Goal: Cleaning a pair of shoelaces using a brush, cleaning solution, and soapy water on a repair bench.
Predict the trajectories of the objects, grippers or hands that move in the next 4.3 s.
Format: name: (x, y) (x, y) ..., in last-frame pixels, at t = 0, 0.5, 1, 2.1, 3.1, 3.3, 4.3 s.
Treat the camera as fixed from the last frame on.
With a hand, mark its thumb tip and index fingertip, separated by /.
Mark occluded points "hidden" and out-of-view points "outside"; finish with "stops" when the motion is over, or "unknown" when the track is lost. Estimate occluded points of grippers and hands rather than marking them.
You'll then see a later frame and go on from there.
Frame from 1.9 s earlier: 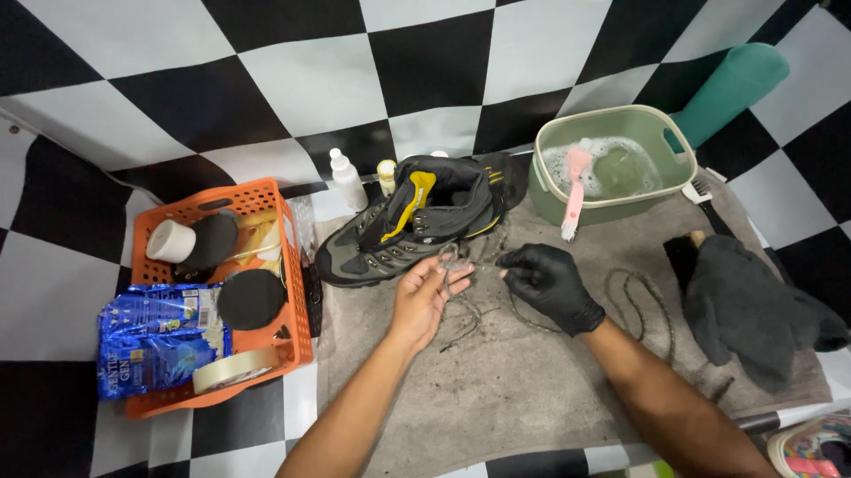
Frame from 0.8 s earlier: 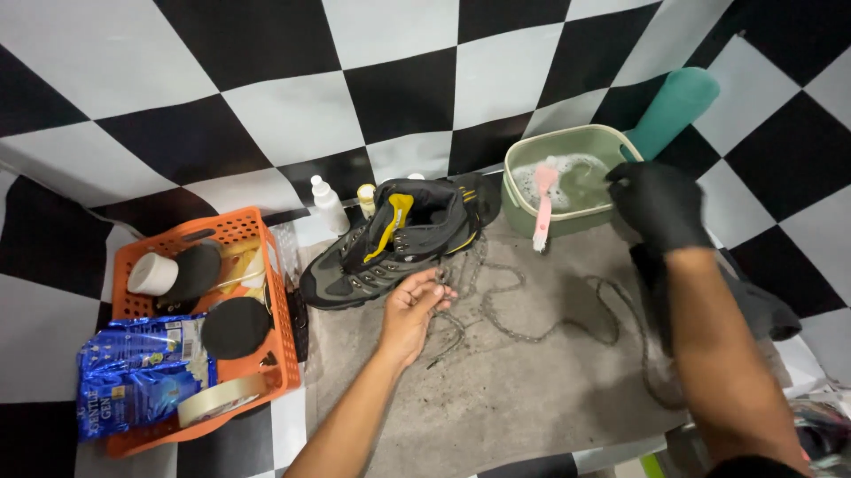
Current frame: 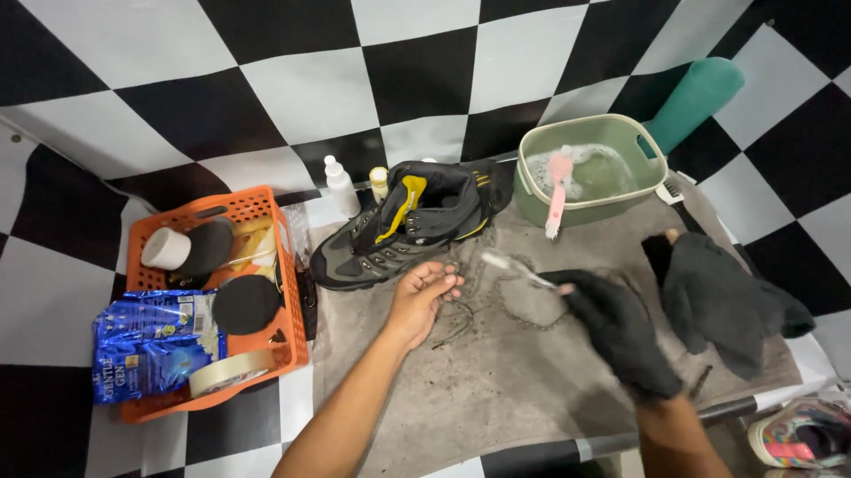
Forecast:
small clear-handled brush: (525, 274) (462, 241) (471, 245) (468, 258) (471, 265) stops
left hand: (452, 278)/(451, 269) (472, 296)/(460, 268) (467, 291)/(472, 283) (433, 266)/(445, 264) (436, 269)/(440, 254) stops
right hand: (555, 278)/(547, 270) (470, 285)/(480, 271) (472, 299)/(484, 282) (486, 255)/(500, 273) (487, 267)/(496, 272) stops

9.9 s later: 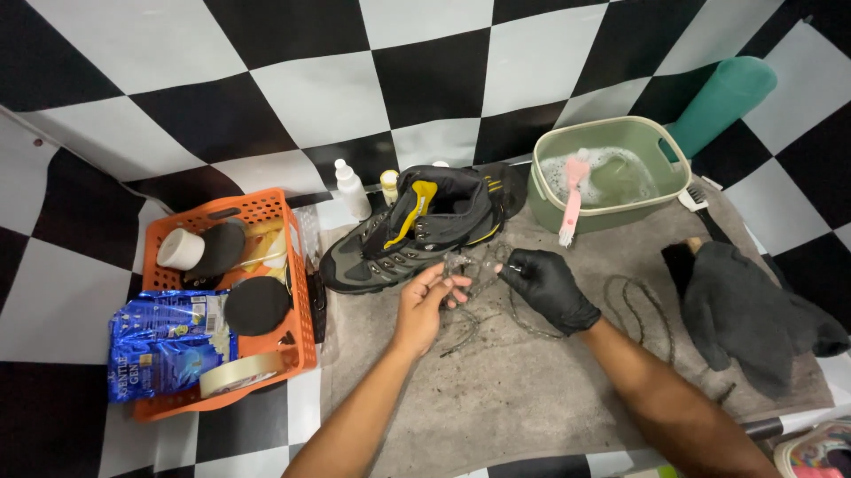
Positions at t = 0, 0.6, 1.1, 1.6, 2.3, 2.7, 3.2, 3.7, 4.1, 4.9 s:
small clear-handled brush: (483, 264) (482, 267) (480, 288) (524, 291) (641, 173) (665, 182) (581, 272) (484, 293) (487, 291) (486, 285)
gray shoelace: (452, 285) (451, 284) (448, 286) (453, 286) (458, 297) (458, 311) (464, 296) (450, 295) stops
left hand: (447, 282)/(455, 260) (447, 282)/(454, 260) (437, 277)/(452, 262) (451, 283)/(449, 263) (457, 295)/(457, 284) (471, 322)/(462, 311) (462, 305)/(464, 302) (447, 284)/(450, 264) (444, 279)/(450, 263) (449, 300)/(450, 258)
right hand: (499, 271)/(507, 275) (496, 277)/(505, 277) (495, 289)/(506, 286) (528, 285)/(548, 292) (658, 169)/(657, 180) (698, 191)/(669, 201) (627, 279)/(607, 277) (505, 291)/(498, 283) (503, 297)/(499, 286) (507, 293)/(505, 279)

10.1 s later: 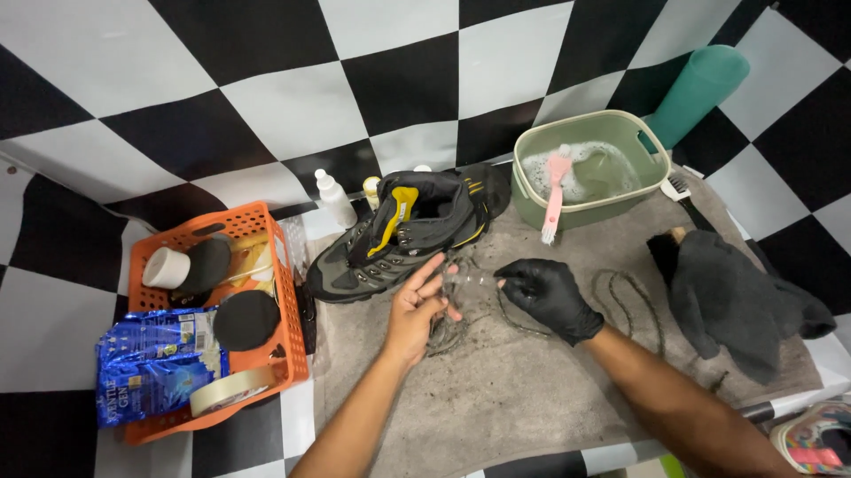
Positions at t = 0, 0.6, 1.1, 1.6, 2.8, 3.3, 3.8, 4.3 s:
small clear-handled brush: (481, 280) (481, 276) (480, 283) (478, 294) (479, 287) (486, 273) (613, 181) (620, 181)
left hand: (446, 300)/(439, 253) (445, 309)/(443, 253) (445, 315)/(441, 253) (443, 320)/(444, 254) (446, 322)/(444, 251) (447, 321)/(444, 251) (455, 299)/(451, 262) (461, 302)/(456, 260)
right hand: (500, 288)/(495, 276) (503, 280)/(500, 268) (498, 282)/(497, 270) (494, 291)/(494, 278) (494, 296)/(494, 283) (502, 280)/(502, 269) (611, 203)/(626, 198) (641, 171)/(643, 192)

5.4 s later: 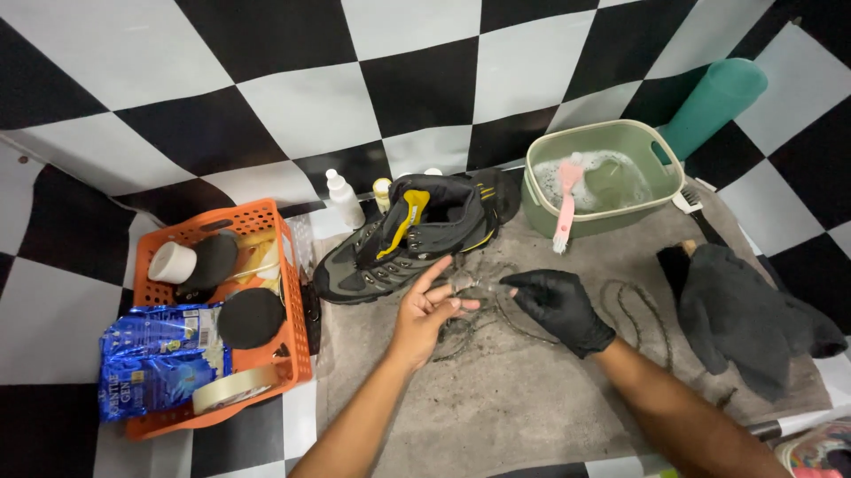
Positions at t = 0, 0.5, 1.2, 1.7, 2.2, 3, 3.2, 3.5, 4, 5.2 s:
small clear-handled brush: (491, 287) (489, 299) (489, 294) (494, 276) (493, 285) (499, 286) (514, 298) (637, 172) (635, 186) (493, 281)
gray shoelace: (460, 296) (462, 299) (462, 301) (464, 301) (466, 302) (465, 305) (468, 309) (468, 313) (470, 314) (464, 310)
left hand: (458, 304)/(445, 258) (461, 308)/(448, 258) (460, 315)/(448, 257) (458, 320)/(448, 257) (457, 323)/(447, 257) (458, 328)/(448, 258) (462, 324)/(448, 259) (462, 305)/(454, 266) (466, 310)/(460, 275) (458, 314)/(446, 263)
right hand: (511, 287)/(508, 277) (506, 297)/(503, 284) (505, 296)/(503, 280) (510, 286)/(508, 273) (510, 285)/(508, 272) (514, 290)/(511, 277) (534, 305)/(529, 288) (652, 188)/(654, 171) (655, 189)/(647, 195) (516, 283)/(509, 272)

